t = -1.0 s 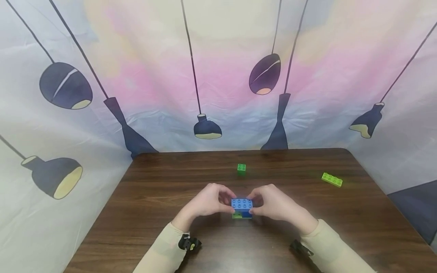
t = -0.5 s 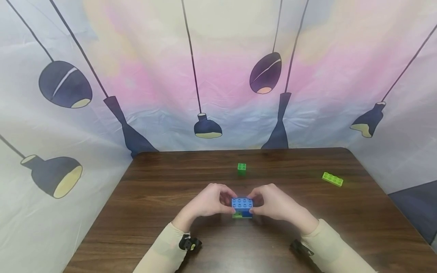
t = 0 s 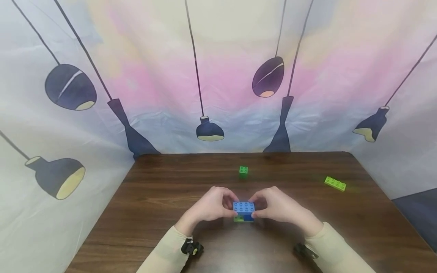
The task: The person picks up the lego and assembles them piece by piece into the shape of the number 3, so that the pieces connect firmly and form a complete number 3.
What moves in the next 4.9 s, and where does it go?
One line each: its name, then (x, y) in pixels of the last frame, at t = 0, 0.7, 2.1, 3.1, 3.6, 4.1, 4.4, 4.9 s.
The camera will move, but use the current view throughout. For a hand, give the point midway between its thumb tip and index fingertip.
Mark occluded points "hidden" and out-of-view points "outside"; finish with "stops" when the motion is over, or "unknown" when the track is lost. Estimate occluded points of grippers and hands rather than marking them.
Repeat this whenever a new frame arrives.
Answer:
green square lego brick: (244, 171) (244, 171) (243, 172) (244, 172) (244, 175) (246, 177) (251, 182) (255, 189)
right hand: (245, 212) (250, 181) (240, 174) (240, 174) (242, 176) (241, 179) (246, 184) (249, 190)

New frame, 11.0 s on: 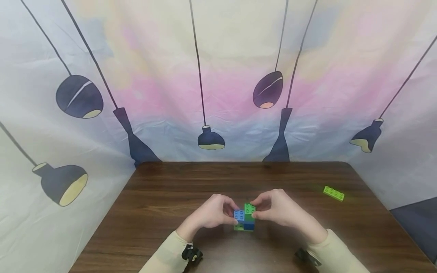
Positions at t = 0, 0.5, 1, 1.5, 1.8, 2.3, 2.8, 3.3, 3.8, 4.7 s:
right hand: (247, 213) (247, 213) (247, 213) (247, 213) (247, 212) (247, 212) (247, 211) (246, 212) (258, 205) (320, 192)

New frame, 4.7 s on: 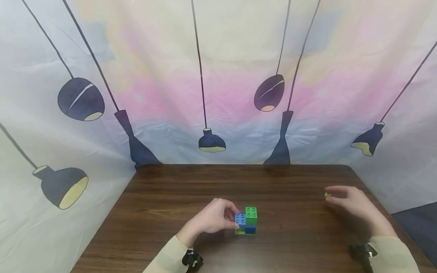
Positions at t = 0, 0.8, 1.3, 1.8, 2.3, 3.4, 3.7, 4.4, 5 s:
lime green flat lego plate: (328, 196) (334, 196) (335, 196) (335, 196) (334, 196) (315, 189) (305, 189) (286, 192) (279, 198)
right hand: (321, 195) (337, 198) (339, 200) (338, 200) (338, 201) (318, 194) (307, 194) (289, 196) (282, 201)

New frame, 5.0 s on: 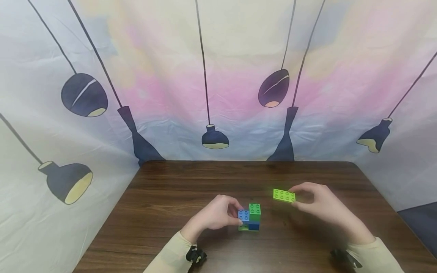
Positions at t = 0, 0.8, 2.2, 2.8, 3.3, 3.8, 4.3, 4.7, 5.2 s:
lime green flat lego plate: (284, 196) (260, 205) (249, 206) stops
right hand: (286, 198) (261, 208) (250, 209) stops

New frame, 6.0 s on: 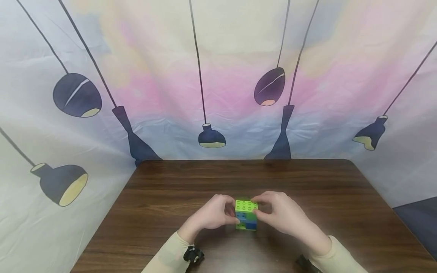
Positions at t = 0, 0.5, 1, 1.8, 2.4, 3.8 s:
green square lego brick: (251, 216) (252, 216) (252, 216) (254, 208) (255, 203) hidden
lime green flat lego plate: (247, 206) (246, 206) (247, 206) (249, 198) (249, 194) hidden
right hand: (247, 208) (251, 216) (251, 219) (251, 213) (252, 211) unknown

